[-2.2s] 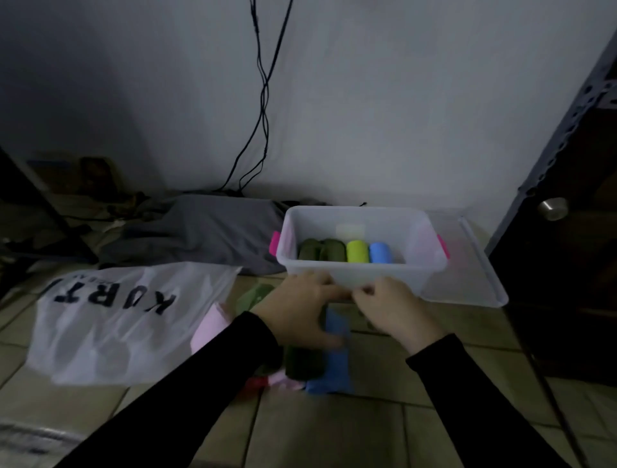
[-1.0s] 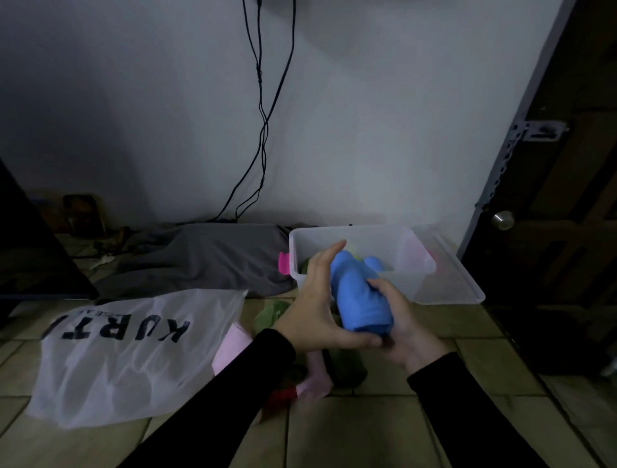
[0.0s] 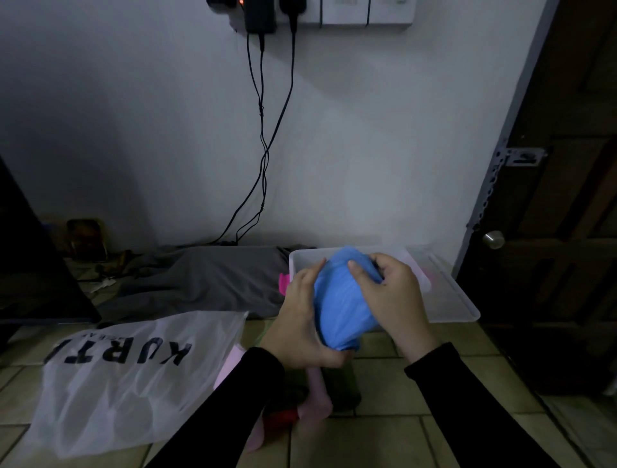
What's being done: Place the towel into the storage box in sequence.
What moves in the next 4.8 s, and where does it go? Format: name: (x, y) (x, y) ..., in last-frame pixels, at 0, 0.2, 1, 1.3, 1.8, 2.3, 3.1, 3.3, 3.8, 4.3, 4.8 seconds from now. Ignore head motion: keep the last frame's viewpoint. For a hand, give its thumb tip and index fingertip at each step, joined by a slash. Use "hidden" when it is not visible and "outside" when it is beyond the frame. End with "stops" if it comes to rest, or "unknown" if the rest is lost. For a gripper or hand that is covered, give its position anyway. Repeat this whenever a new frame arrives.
blue rolled towel: (343, 300) (345, 297) (346, 286) (323, 272) (319, 296) (344, 288) (373, 248) (384, 263) (392, 273) (392, 278) (393, 283)
left hand: (352, 352)/(330, 258) (357, 353)/(329, 257) (368, 326)/(344, 248) (339, 317)/(308, 247) (341, 336)/(336, 262) (370, 313)/(343, 237) (385, 243)/(368, 266) (387, 260)/(374, 275) (398, 273)/(385, 275) (405, 285)/(383, 283) (406, 281)/(388, 274)
right hand: (350, 259)/(359, 276) (348, 248)/(354, 269) (342, 269)/(325, 276) (374, 235)/(381, 224) (309, 262)/(304, 278) (334, 256)/(317, 265) (409, 248)/(414, 241) (412, 267)/(409, 256) (412, 270)/(413, 250) stops

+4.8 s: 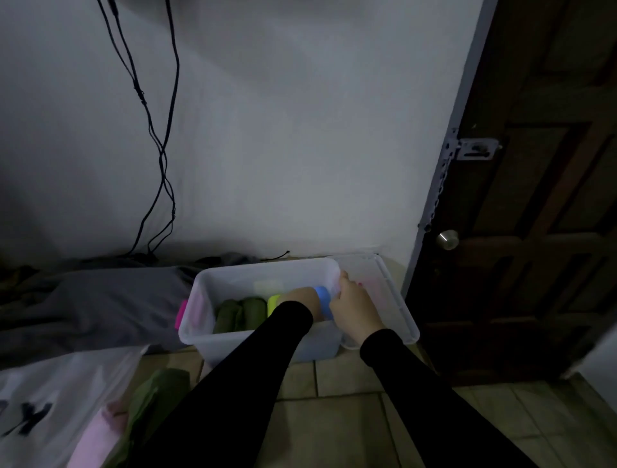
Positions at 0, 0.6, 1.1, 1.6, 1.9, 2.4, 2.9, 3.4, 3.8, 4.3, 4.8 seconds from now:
olive green rolled towel: (240, 422) (240, 422) (240, 422) (244, 429) (236, 407) (202, 368) (204, 342) (211, 342) (180, 327) (160, 372) (183, 371)
left hand: (333, 303)/(317, 293) (326, 307)/(319, 302) (278, 322)/(288, 317) outside/(243, 359) (228, 466)/(229, 331) (195, 455)/(167, 291) (179, 430)/(171, 292) (172, 437)/(173, 302) (159, 359)/(168, 309) (161, 441)/(176, 294) (195, 455)/(196, 294)
right hand: (339, 294)/(344, 268) (332, 291)/(340, 277) (305, 291)/(296, 277) (233, 396)/(239, 417) (212, 376)/(213, 374) (204, 324)/(181, 329) (228, 279)/(227, 294) (243, 290)/(258, 289) (112, 354)/(128, 306) (133, 311)/(139, 334) (162, 329)/(179, 340)

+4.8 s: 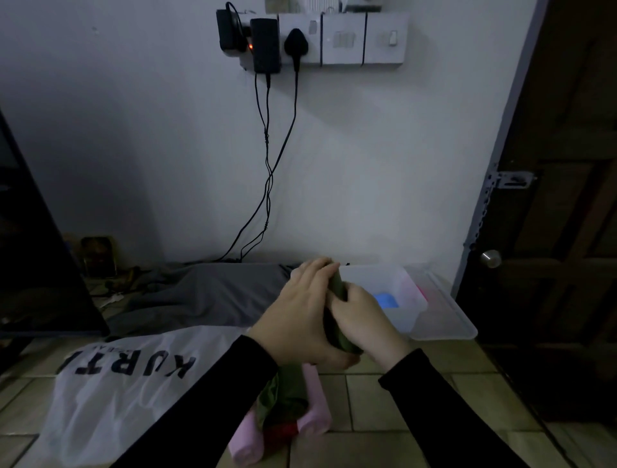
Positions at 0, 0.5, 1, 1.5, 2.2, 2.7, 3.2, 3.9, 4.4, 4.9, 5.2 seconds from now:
olive green rolled towel: (335, 311) (339, 301) (360, 284) (362, 280) (390, 288) (393, 291) (392, 292) (380, 294) stops
olive green rolled towel: (285, 391) (285, 391) (285, 391) (285, 391) (285, 391) (285, 391) (285, 391) (285, 391) (290, 385) (292, 358) (295, 322)
left hand: (357, 356)/(342, 260) (357, 330)/(334, 255) (356, 291)/(353, 286) (362, 275)/(358, 288) (393, 292)/(383, 302) (396, 294)/(391, 295) (396, 295)/(391, 296) (348, 320)/(349, 302) (300, 416)/(308, 335) (300, 389)/(308, 301) (306, 367)/(306, 271)
right hand: (318, 283)/(319, 297) (334, 263)/(308, 282) (357, 260)/(348, 268) (404, 287)/(404, 282) (408, 284)/(410, 272) (407, 288)/(409, 270) (406, 291)/(409, 272) (350, 294)/(344, 289) (289, 354)/(295, 355) (291, 319)/(283, 332) (292, 282)/(267, 294)

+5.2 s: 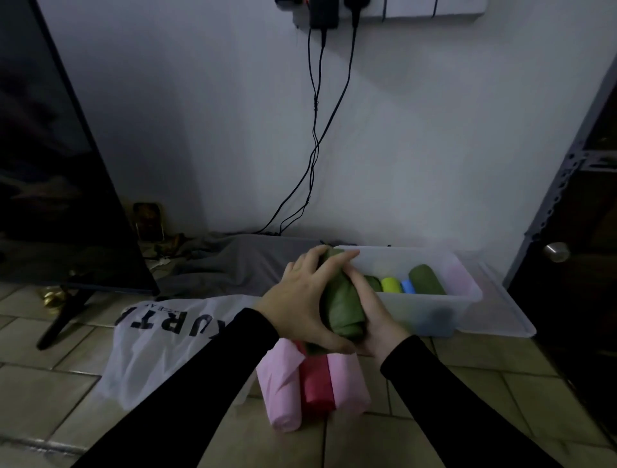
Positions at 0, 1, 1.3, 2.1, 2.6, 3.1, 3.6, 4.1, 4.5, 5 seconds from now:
olive green rolled towel: (341, 301) (348, 295) (358, 304) (342, 294) (348, 297) (365, 290) (374, 288) (373, 287) (380, 278) (400, 283)
left hand: (353, 348)/(356, 248) (328, 344)/(332, 257) (334, 352)/(338, 273) (351, 336)/(346, 259) (359, 338)/(361, 251) (377, 344)/(371, 237) (389, 329)/(370, 243) (390, 323)/(369, 246) (375, 276)/(382, 263) (403, 270)/(398, 278)
right hand: (340, 259)/(314, 270) (376, 265)/(386, 277) (375, 251)/(379, 260) (340, 269)/(345, 241) (342, 252)/(325, 270) (343, 262)/(343, 276) (361, 247)/(340, 264) (370, 240)/(342, 257) (374, 246)/(360, 254) (423, 232)/(429, 232)

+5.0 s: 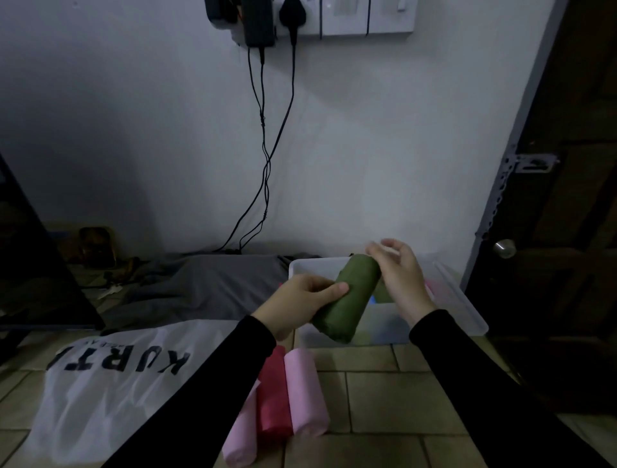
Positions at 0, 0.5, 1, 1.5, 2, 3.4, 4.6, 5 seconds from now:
olive green rolled towel: (348, 297) (357, 276) (378, 287) (377, 291) (377, 294) (371, 292) stops
light pink rolled towel: (307, 392) (307, 392) (307, 392) (307, 392) (307, 392) (310, 386) (319, 314) (323, 310)
left hand: (349, 284)/(347, 291) (356, 263)/(350, 285) (374, 282)/(360, 291) (372, 284)/(361, 295) (378, 294)/(363, 301) (317, 426)/(315, 345) (313, 366)/(290, 265) (319, 366)/(301, 272)
right hand: (369, 243)/(377, 242) (409, 279)/(410, 276) (412, 280)/(414, 264) (413, 285)/(415, 262) (414, 288)/(418, 265) (307, 350)/(305, 364) (346, 273)/(340, 288) (355, 266)/(350, 276)

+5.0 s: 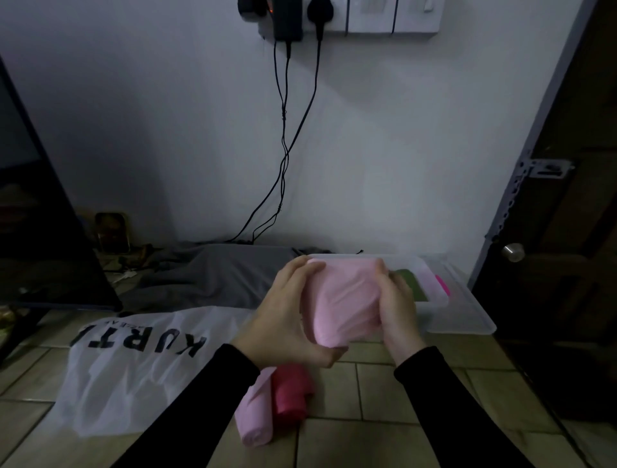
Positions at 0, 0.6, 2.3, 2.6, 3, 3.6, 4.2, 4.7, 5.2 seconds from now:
light pink rolled towel: (340, 301) (305, 288) (338, 267) (331, 269) hidden hidden (318, 287) stops
light pink rolled towel: (255, 406) (255, 406) (255, 406) hidden hidden hidden (259, 399) (272, 380) (284, 328)
left hand: (340, 352)/(323, 262) (328, 330)/(319, 254) (336, 260)/(329, 277) (332, 277)/(327, 281) (332, 279)/(328, 279) (342, 285)/(332, 287) (263, 452)/(276, 341) (284, 406)/(283, 322) (297, 365)/(296, 268)
right hand: (374, 259)/(367, 270) (306, 258)/(299, 263) (402, 289)/(427, 270) (401, 298)/(436, 271) (403, 298)/(434, 271) (403, 298)/(430, 276) (266, 378)/(273, 392) (269, 349)/(271, 365) (275, 298)/(273, 303)

